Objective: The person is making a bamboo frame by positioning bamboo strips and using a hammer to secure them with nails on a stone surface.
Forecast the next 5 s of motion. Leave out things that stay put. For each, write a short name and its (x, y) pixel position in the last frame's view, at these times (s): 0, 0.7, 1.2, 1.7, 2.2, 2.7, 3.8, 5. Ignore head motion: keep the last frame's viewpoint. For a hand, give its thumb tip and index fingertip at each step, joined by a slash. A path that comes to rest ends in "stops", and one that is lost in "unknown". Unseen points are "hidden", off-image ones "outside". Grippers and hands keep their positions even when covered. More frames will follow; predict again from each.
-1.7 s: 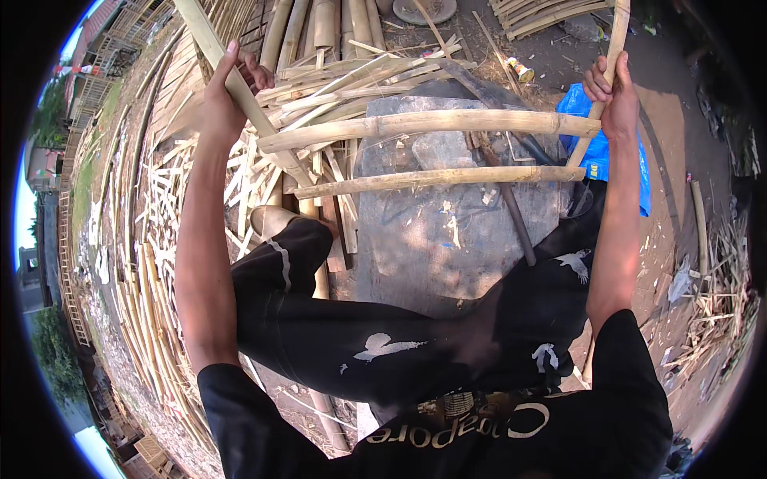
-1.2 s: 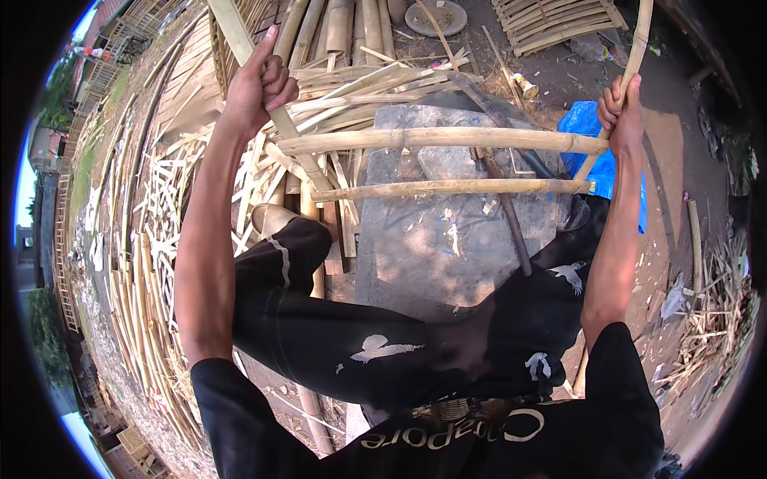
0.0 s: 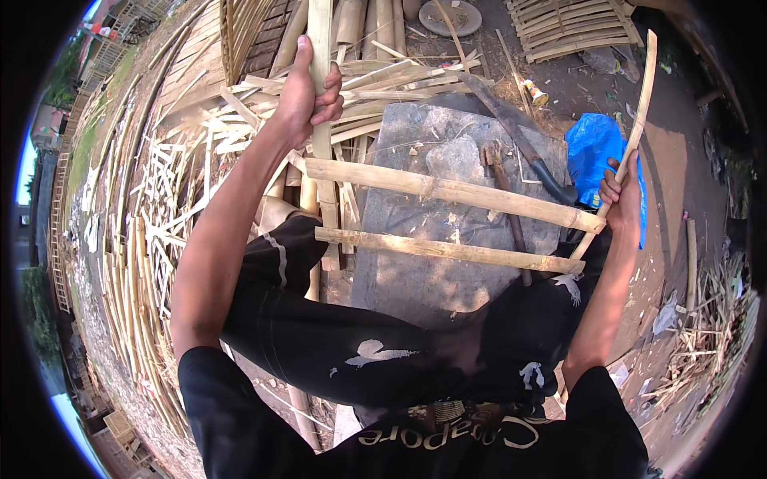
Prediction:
bamboo frame: (458, 192) (468, 191) (476, 210) (458, 162) (417, 193) (385, 218) (377, 209) (409, 204)
flat bamboo strip: hidden hidden hidden hidden hidden hidden outside (431, 132)
left hand: (302, 35)/(324, 85) (307, 21)/(327, 75) (307, 47)/(335, 89) (225, 31)/(265, 66) (282, 81)/(284, 107) (281, 138)/(268, 139) (294, 131)/(277, 137) (287, 126)/(285, 99)
right hand: (636, 153)/(613, 168) (647, 145)/(630, 170) (628, 148)/(614, 176) (646, 117)/(615, 139) (572, 127)/(557, 144) (372, 101)/(377, 99) outside (522, 161)/(521, 159)

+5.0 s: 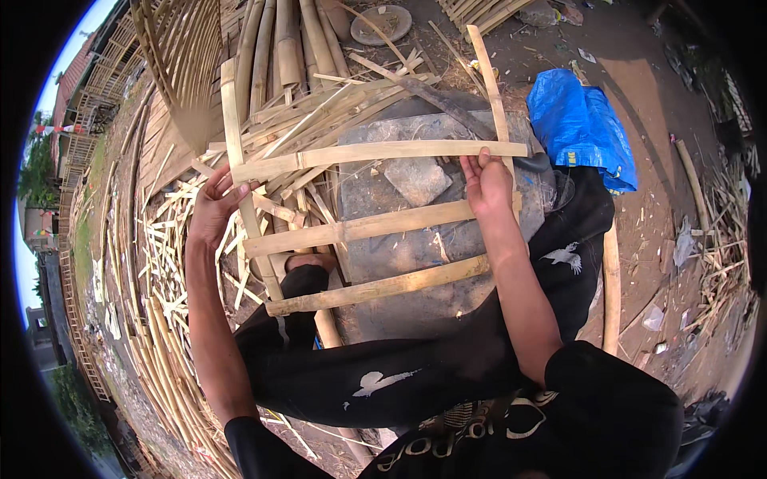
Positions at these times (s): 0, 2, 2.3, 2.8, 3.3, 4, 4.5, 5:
bamboo frame: (383, 224) (502, 213) (515, 215) (519, 218) (509, 216) stops
flat bamboo strip: (381, 150) (502, 155) (508, 159) (506, 166) (500, 159) (508, 156) (498, 159) (505, 156)
left hand: (248, 187)/(240, 161) (394, 179)/(375, 160) (399, 180)/(377, 162) (399, 176)/(381, 162) (406, 177)/(388, 162) (411, 172)/(394, 158) stops
right hand: (482, 147)/(481, 145) (609, 155)/(609, 153) (608, 160)/(610, 157) (574, 177)/(571, 171) (556, 197)/(560, 197) (551, 206)/(550, 199) (554, 197)/(542, 188) (549, 197)/(544, 185)

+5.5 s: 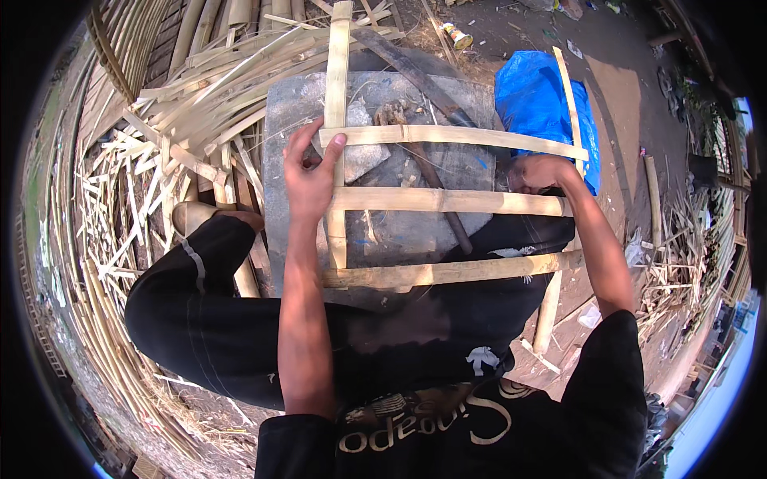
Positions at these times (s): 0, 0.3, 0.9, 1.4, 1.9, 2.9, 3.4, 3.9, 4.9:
small nail: hidden hidden hidden (450, 173) (459, 148) (342, 127) (334, 125) stops
left hand: (343, 138)/(326, 121) (341, 137)/(324, 119) (344, 136)/(326, 116) (345, 135)/(327, 117) (339, 135)/(321, 120) (345, 143)/(334, 126) (328, 142)/(315, 124) (329, 143)/(321, 128) (324, 130)/(320, 117)
right hand: (522, 188)/(514, 188) (512, 194)/(514, 187) (531, 168)/(532, 165) (453, 173)/(456, 169) (469, 151)/(463, 147) (349, 125)/(348, 124) (341, 127)/(341, 127) (342, 128)/(341, 126) (341, 133)/(340, 124)

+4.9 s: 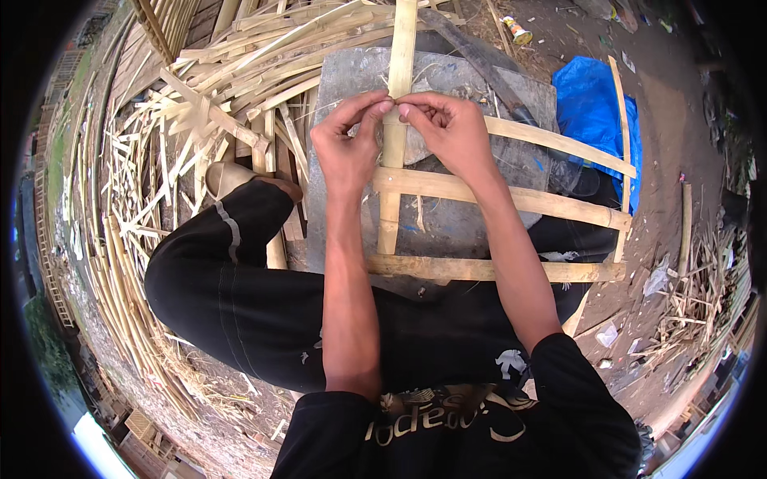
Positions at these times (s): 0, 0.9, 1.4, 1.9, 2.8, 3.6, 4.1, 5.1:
claw hammer: hidden hidden hidden hidden hidden (496, 64) (487, 93) (463, 164)
left hand: (385, 106)/(382, 93) (331, 80)/(314, 54) unknown
right hand: (403, 113)/(401, 103) (399, 119)/(400, 110) (400, 115)/(402, 108) (408, 115)/(411, 109) (408, 120)/(410, 109) outside/(526, 3) unknown

